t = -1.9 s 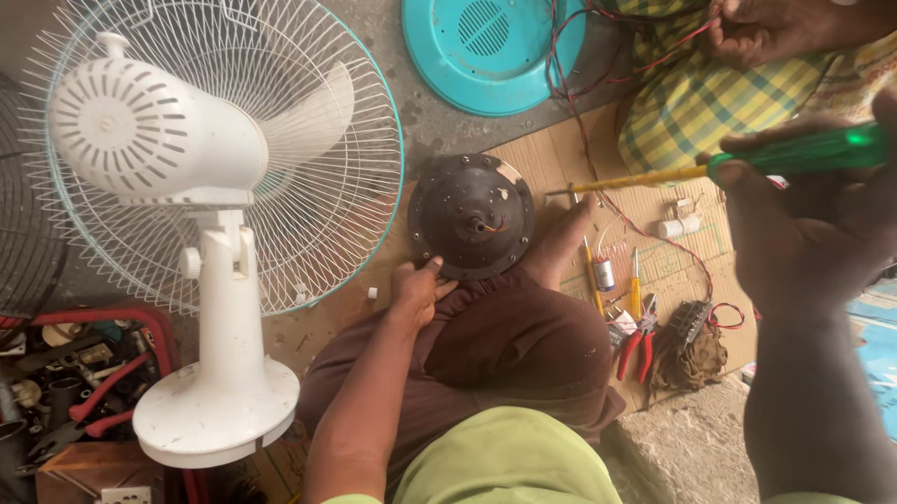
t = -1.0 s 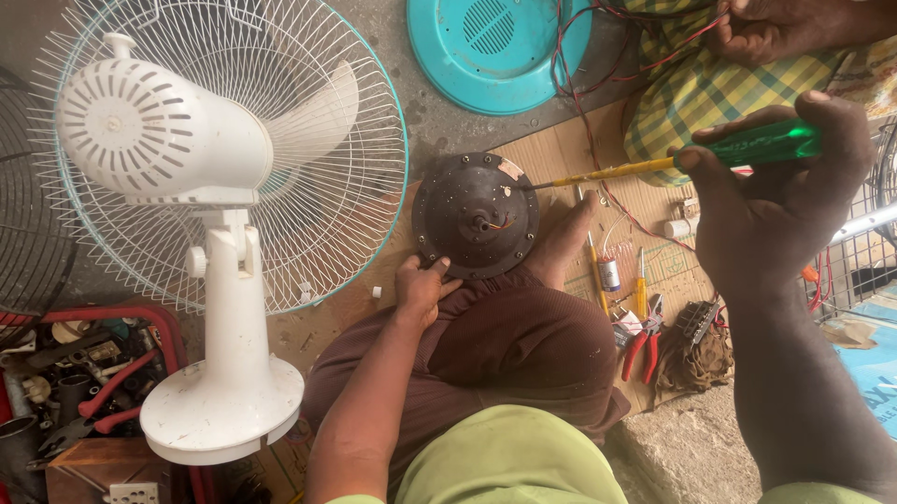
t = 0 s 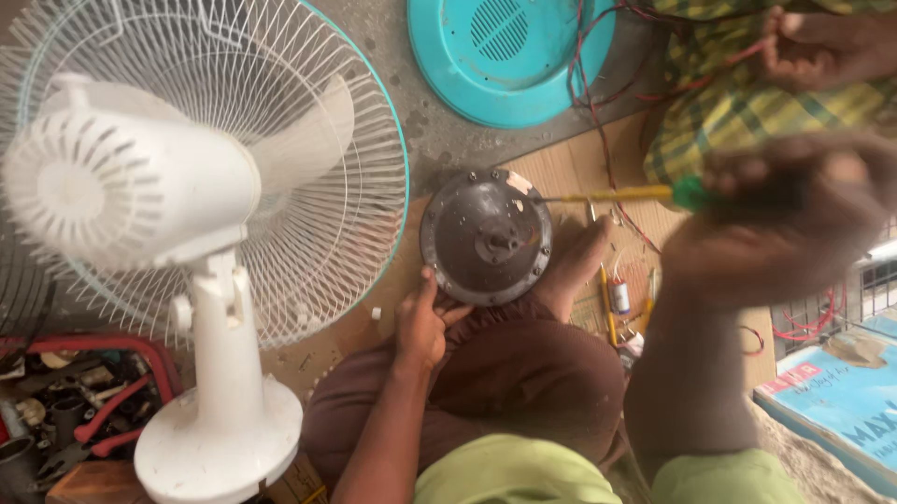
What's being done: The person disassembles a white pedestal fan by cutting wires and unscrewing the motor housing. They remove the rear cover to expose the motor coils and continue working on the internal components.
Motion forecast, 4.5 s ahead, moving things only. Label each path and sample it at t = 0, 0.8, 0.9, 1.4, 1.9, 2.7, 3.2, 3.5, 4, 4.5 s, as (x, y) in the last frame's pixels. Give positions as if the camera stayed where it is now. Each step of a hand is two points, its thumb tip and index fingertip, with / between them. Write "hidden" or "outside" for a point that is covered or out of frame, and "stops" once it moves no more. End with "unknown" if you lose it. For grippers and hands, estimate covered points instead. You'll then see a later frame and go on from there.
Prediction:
dark round fan motor housing: (486, 237) (478, 238) (477, 230) (480, 234) (485, 254) (480, 239) (480, 223) (478, 223) stops
green-handled screwdriver with yellow shaft: (670, 193) (679, 204) (687, 184) (696, 204) (711, 246) (689, 213) (639, 212) (634, 219) (649, 187) (651, 195)
left hand: (429, 271)/(449, 274) (422, 271)/(440, 272) (421, 260)/(439, 260) (473, 272)/(462, 255) (475, 315)/(474, 301) (458, 289)/(454, 269) (463, 266)/(450, 254) (427, 230)/(429, 221) (423, 231)/(421, 230) (418, 238)/(418, 232)
right hand: (854, 171)/(808, 168) (731, 178)/(751, 178) (780, 133)/(785, 126) (866, 175)/(846, 169) (808, 239)/(782, 275) (718, 194)/(700, 194) (729, 185)/(718, 165) (683, 186)/(684, 180) (612, 202)/(626, 171) (625, 209)/(655, 163)

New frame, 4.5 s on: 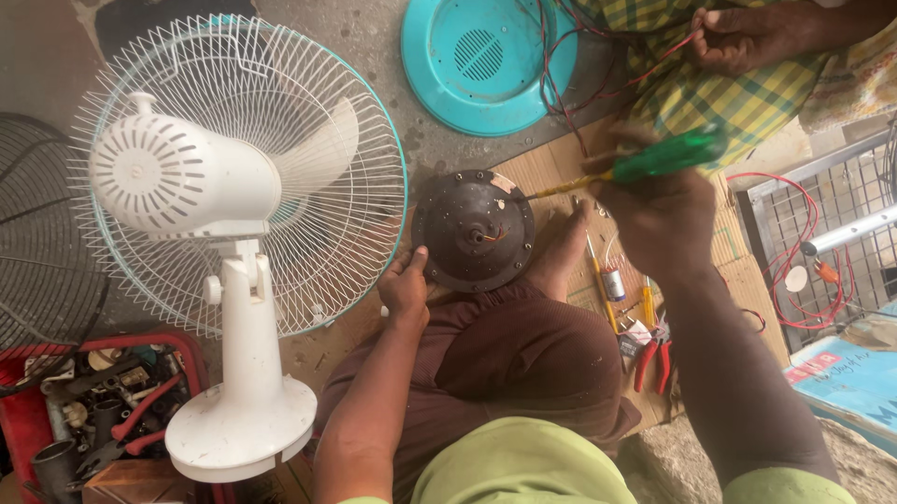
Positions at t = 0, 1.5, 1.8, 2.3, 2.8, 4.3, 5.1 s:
dark round fan motor housing: (472, 231) (472, 229) (472, 229) (476, 235) (477, 256) (473, 232) (466, 237)
green-handled screwdriver with yellow shaft: (617, 172) (644, 253) (635, 252) (651, 206) (642, 222) (624, 236) (639, 228)
left hand: (422, 247)/(423, 243) (418, 259)/(429, 250) (420, 260)/(429, 254) (428, 263)/(442, 263) (427, 294)/(439, 297) (459, 279)/(450, 277) (541, 248)/(522, 219)
right hand: (597, 188)/(615, 143) (684, 236)/(753, 227) (674, 236)/(736, 213) (814, 170)/(779, 171) (723, 266)/(726, 275) (598, 240)/(608, 218) (593, 252)/(598, 223)

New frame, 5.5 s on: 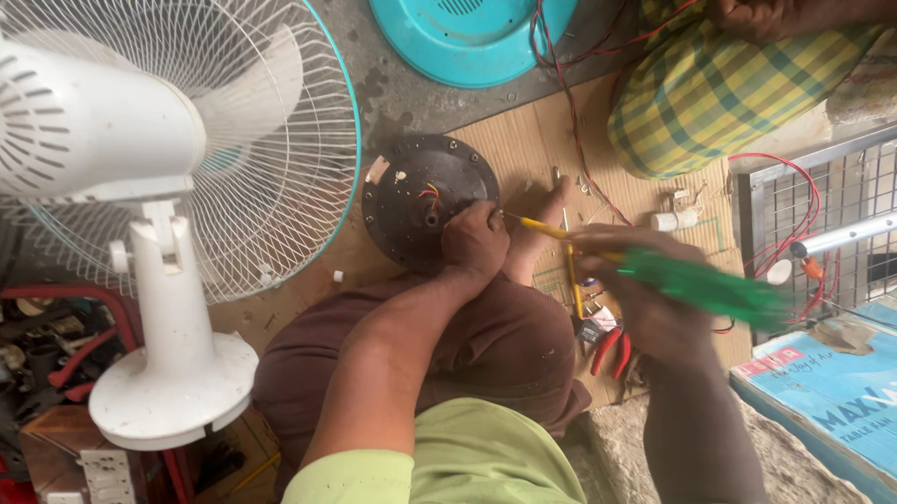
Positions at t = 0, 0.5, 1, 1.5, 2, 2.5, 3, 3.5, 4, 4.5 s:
dark round fan motor housing: (430, 200) (430, 197) (434, 200) (432, 204) (429, 202) (429, 202) (433, 202) (470, 212) (474, 198) (469, 198)
green-handled screwdriver with yellow shaft: (624, 260) (794, 283) (662, 304) (637, 328) (641, 325) (641, 325) (641, 325) (641, 325) (641, 325) (617, 338)
left hand: (501, 201)/(499, 194) (458, 257)/(466, 246) (413, 144)/(398, 129) (397, 130)/(397, 142) (603, 314)/(607, 255) (380, 266)/(369, 253) (376, 210)/(370, 185) (430, 216)/(424, 191) (468, 213)/(454, 174) (494, 230)/(489, 180)
right hand: (598, 261)/(599, 240) (838, 294)/(817, 292) (652, 314)/(651, 307) (616, 337)/(622, 333) (610, 250)/(575, 250) (601, 201)/(608, 200) (552, 184)/(559, 166) (507, 154)/(500, 168) (648, 186)/(635, 184) (632, 283)/(661, 296)

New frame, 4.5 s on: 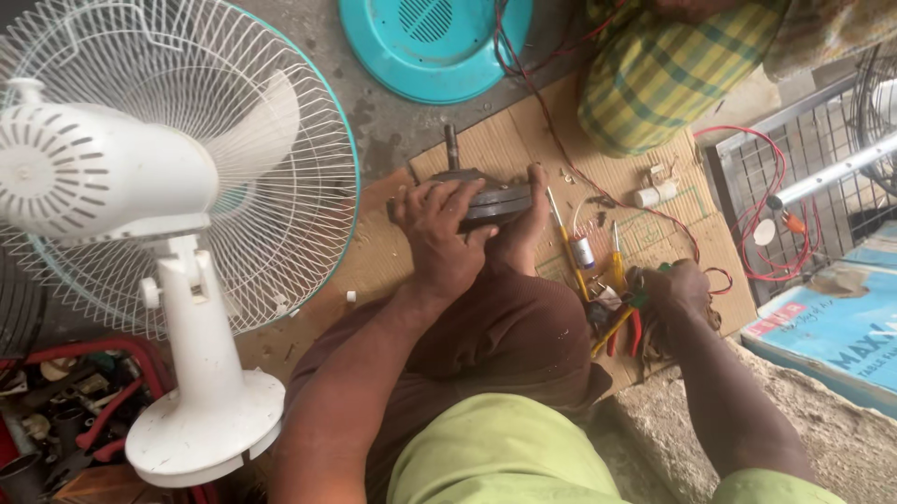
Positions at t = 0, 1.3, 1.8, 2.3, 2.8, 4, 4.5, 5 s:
dark round fan motor housing: (465, 200) (460, 195) (460, 191) (457, 183) (456, 174) (440, 141) (435, 146) (447, 160)
green-handled screwdriver with yellow shaft: (626, 311) (804, 189) (722, 172) (547, 341) (660, 271) (350, 214) (417, 258) (456, 236)
left hand: (493, 229)/(481, 182) (490, 216)/(484, 180) (492, 212)/(486, 184) (486, 201)/(481, 166) (489, 182)/(459, 133) (473, 128)/(415, 79) (466, 143)/(413, 96) (472, 165)/(442, 129)
right hand: (630, 264)/(661, 273) (857, 187)/(853, 167) (830, 149)/(816, 132) (682, 228)/(767, 194) outside/(857, 205) (415, 299)/(422, 261) (460, 189)/(457, 181) (460, 251)/(455, 233)

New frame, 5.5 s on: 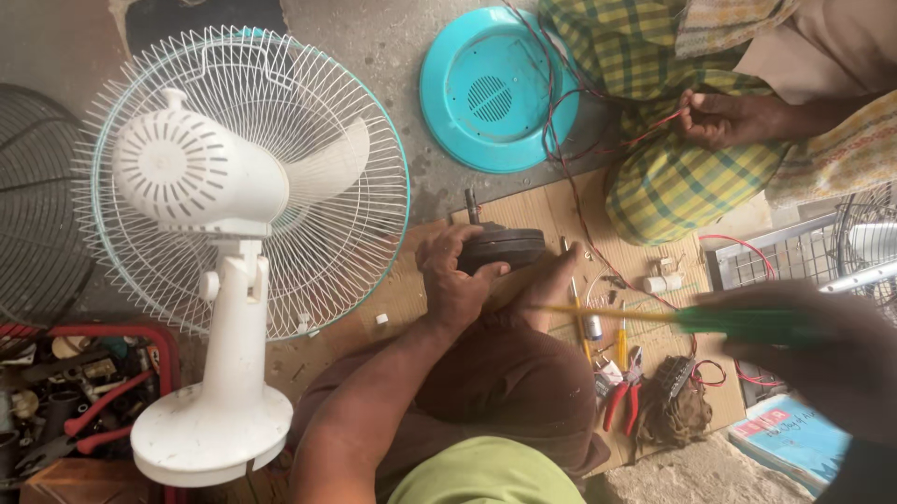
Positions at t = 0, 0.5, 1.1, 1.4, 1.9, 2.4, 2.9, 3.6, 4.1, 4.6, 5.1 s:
dark round fan motor housing: (485, 248) (491, 259) (490, 256) (490, 257) (491, 240) (484, 226) (486, 218) (482, 207) stops
green-handled screwdriver with yellow shaft: (673, 318) (713, 280) (686, 311) (689, 239) (653, 181) (643, 117) hidden hidden (597, 35) (638, 46) (657, 66)
left hand: (503, 268)/(481, 236) (513, 284)/(492, 246) (511, 279)/(490, 242) (513, 280)/(490, 242) (524, 245)/(497, 208) (512, 232)/(475, 184) (515, 235)/(487, 180) (517, 214)/(474, 155) (518, 205)/(474, 149) (522, 210)/(485, 156) (523, 205)/(487, 162)
right hand: (711, 350)/(700, 311) (790, 288)/(774, 252) (767, 327)/(753, 296) (770, 259)/(766, 231) (859, 207)/(801, 246) (855, 116)/(782, 157) (806, 144)/(737, 178) outside/(726, 24) outside outside/(733, 43) (761, 49)/(711, 84)

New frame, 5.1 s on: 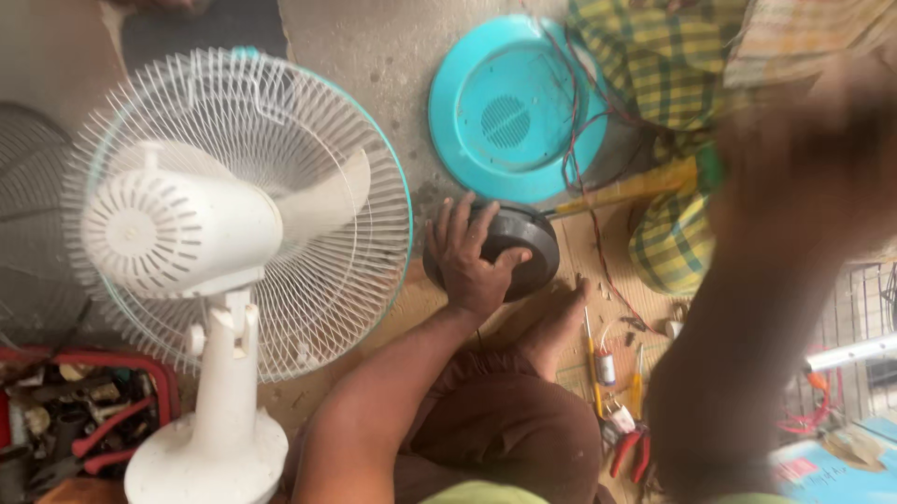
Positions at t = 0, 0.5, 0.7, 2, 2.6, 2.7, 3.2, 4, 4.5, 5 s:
dark round fan motor housing: (493, 251) (511, 254) (510, 249) (493, 256) stops
green-handled screwdriver with yellow shaft: (690, 172) (517, 261) (568, 279) (569, 272) (560, 253) (558, 251) (606, 275) (637, 325) (608, 321) (608, 331)
long thin yellow-sleeved screwdriver: (594, 367) (594, 367) (594, 367) (718, 370) (320, 307) (278, 328) (280, 201) (261, 210) (254, 207) (270, 288)
left hand: (534, 250)/(496, 202) (524, 241)/(465, 197) (517, 242)/(463, 197) (604, 374)/(617, 357) (344, 344)/(354, 321) (333, 352)/(333, 334) (380, 202)/(369, 193) (352, 228)/(342, 220) (344, 233)/(331, 224) (366, 253)/(349, 251)
right hand: (830, 140)/(759, 167) (546, 259)/(557, 232) (498, 279)/(504, 262) (746, 309)/(763, 287) (544, 262)/(556, 247) (540, 265)/(557, 247) (597, 280)/(593, 266) (655, 335)/(647, 320) (619, 325)/(606, 320) (618, 337)/(613, 333)

